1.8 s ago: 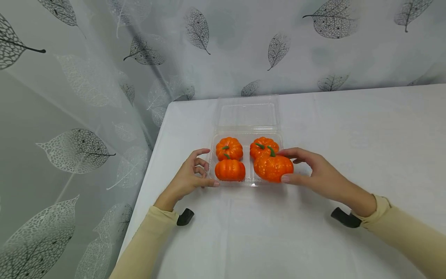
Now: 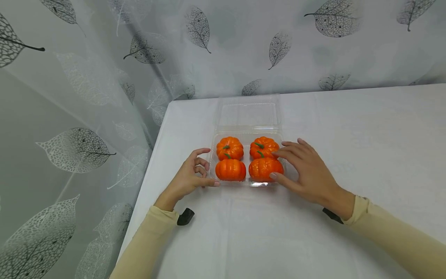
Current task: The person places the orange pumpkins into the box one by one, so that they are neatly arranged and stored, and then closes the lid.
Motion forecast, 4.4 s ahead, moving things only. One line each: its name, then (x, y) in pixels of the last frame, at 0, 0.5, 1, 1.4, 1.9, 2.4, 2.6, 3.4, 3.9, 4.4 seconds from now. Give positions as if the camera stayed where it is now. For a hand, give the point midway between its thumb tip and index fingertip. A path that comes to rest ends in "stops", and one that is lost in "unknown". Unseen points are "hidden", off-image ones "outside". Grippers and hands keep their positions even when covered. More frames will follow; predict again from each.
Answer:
left hand: (216, 166) (217, 166) (217, 166) (217, 166) (217, 163) (203, 133) (196, 118) (165, 100) (177, 107) (190, 106)
right hand: (275, 166) (271, 171) (271, 173) (272, 171) (275, 170) (276, 160) (276, 143) (305, 85) (310, 94) (303, 103)

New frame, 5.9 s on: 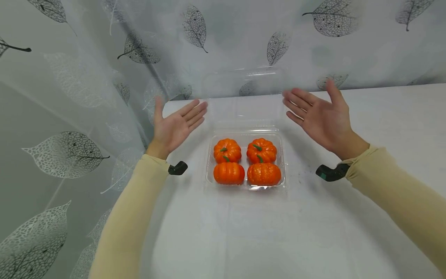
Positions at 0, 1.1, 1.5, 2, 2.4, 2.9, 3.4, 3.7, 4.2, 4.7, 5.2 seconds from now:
clear plastic clamshell box: (245, 151) (246, 160) stops
left hand: (182, 98) (199, 146) (203, 152) (204, 161) (205, 169) (207, 185) (208, 186) (209, 185) stops
right hand: (310, 85) (295, 130) (292, 145) (290, 157) (294, 164) (291, 172) (293, 190) (293, 195) stops

